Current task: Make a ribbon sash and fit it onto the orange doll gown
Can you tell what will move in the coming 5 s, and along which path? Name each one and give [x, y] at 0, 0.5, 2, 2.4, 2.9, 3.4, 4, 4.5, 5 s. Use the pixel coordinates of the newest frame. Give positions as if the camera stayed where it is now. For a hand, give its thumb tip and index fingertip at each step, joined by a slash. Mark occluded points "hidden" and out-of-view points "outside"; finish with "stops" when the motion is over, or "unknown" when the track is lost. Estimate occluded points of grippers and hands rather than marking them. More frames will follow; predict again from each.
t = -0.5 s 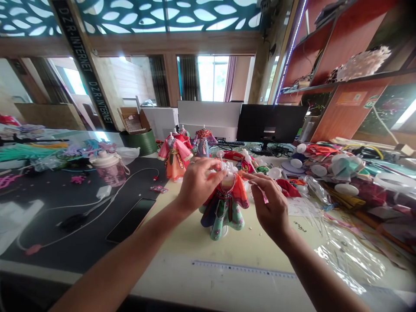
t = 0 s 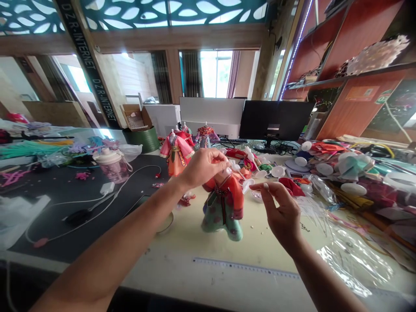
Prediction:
left hand: [229, 163]/[228, 165] [227, 164]/[231, 159] [221, 187]/[220, 179] [222, 188]/[221, 180] [220, 188]/[219, 178] [222, 190]/[221, 178] [218, 189]/[218, 180] stops
right hand: [263, 190]/[257, 188] [245, 199]/[240, 198] [232, 194]/[229, 193] [230, 193]/[230, 199] [232, 197]/[229, 198] [230, 195]/[231, 203] [233, 199]/[229, 199] [231, 198]/[231, 202] [232, 201]/[231, 205]

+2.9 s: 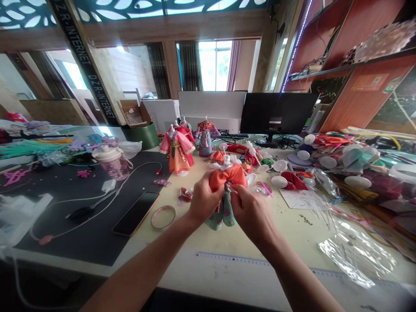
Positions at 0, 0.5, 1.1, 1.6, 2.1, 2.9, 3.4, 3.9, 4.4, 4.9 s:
orange and green doll gown on a mannequin: [224, 189] [226, 187] [224, 188] [224, 188] [225, 189] [228, 188] [231, 193] [235, 194] stops
left hand: [222, 183]/[221, 173] [224, 185]/[223, 173] [220, 184]/[220, 175] [221, 185]/[221, 174] [221, 184]/[220, 175] [224, 184]/[218, 167] [237, 195]/[225, 182] [226, 171]/[231, 160] [234, 171]/[238, 166] [230, 171]/[234, 166]
right hand: [234, 192]/[231, 193] [232, 191]/[233, 198] [235, 194]/[232, 194] [233, 193]/[233, 197] [234, 196]/[233, 200] [268, 206]/[266, 208] [229, 190]/[233, 178] [243, 183]/[237, 175] [251, 174]/[247, 171] [248, 171]/[242, 169]

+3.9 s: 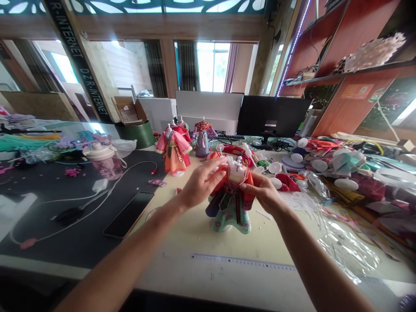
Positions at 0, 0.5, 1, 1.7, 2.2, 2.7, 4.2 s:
left hand: [224, 172]/[229, 162] [232, 173]/[237, 167] [229, 173]/[232, 168] [230, 174]/[231, 167] [227, 176]/[225, 165] [221, 173]/[221, 173] [242, 177]/[240, 164]
right hand: [241, 185]/[234, 176] [249, 176]/[245, 173] [246, 173]/[240, 171] [248, 174]/[241, 173] [247, 174]/[242, 172] [248, 174]/[243, 172] [240, 204]/[240, 192]

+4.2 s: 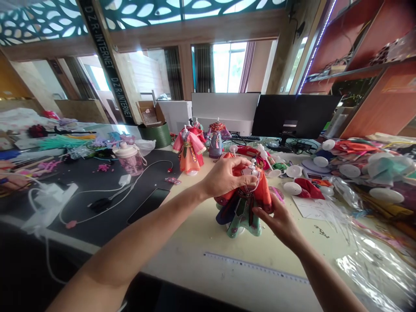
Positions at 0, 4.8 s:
orange and green doll gown on a mannequin: [244, 199] [214, 144]
left hand: [257, 179]/[255, 166] [216, 125]/[214, 117]

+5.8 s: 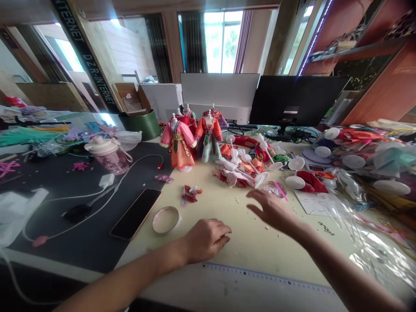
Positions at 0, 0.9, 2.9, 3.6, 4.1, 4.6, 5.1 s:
red and pink doll skirt: [235, 177] [227, 172] hidden [198, 194] [200, 203] [220, 218] [259, 221]
peach doll top with dark collar: hidden hidden hidden [190, 175] [191, 184] [215, 193] [208, 195]
small magenta ribbon bow: hidden hidden hidden [187, 176] [185, 182] [205, 189] [212, 200]
left hand: [228, 237]/[231, 235] [225, 240]/[228, 243] [240, 199]/[239, 194] [194, 184]/[191, 176] [194, 191]/[192, 177] [220, 198]/[219, 188] [218, 195]/[214, 193]
right hand: [248, 205]/[245, 198] [224, 177]/[226, 171] unknown

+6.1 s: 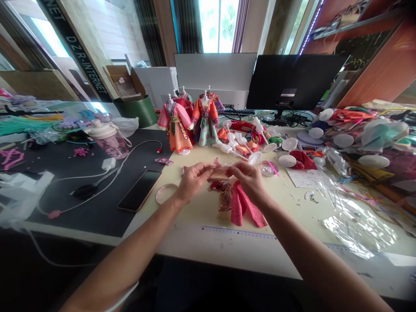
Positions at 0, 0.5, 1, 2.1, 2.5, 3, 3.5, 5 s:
red and pink doll skirt: [242, 205] [236, 197] stops
peach doll top with dark collar: [219, 171] [206, 180] [210, 193] [200, 216] [207, 228] [213, 228] [219, 225] [199, 226]
left hand: [215, 170]/[218, 166] [193, 168]/[197, 168] [208, 183]/[207, 185] [192, 197]/[195, 207] [207, 210]/[205, 219] [208, 212]/[206, 209] [211, 222]/[215, 216] [173, 202]/[175, 202]
right hand: [230, 166]/[228, 172] [225, 186]/[226, 190] [214, 197]/[214, 193] [220, 213]/[220, 202] [217, 204]/[218, 212] [218, 207]/[221, 217] [217, 214]/[220, 212] [204, 208]/[197, 197]

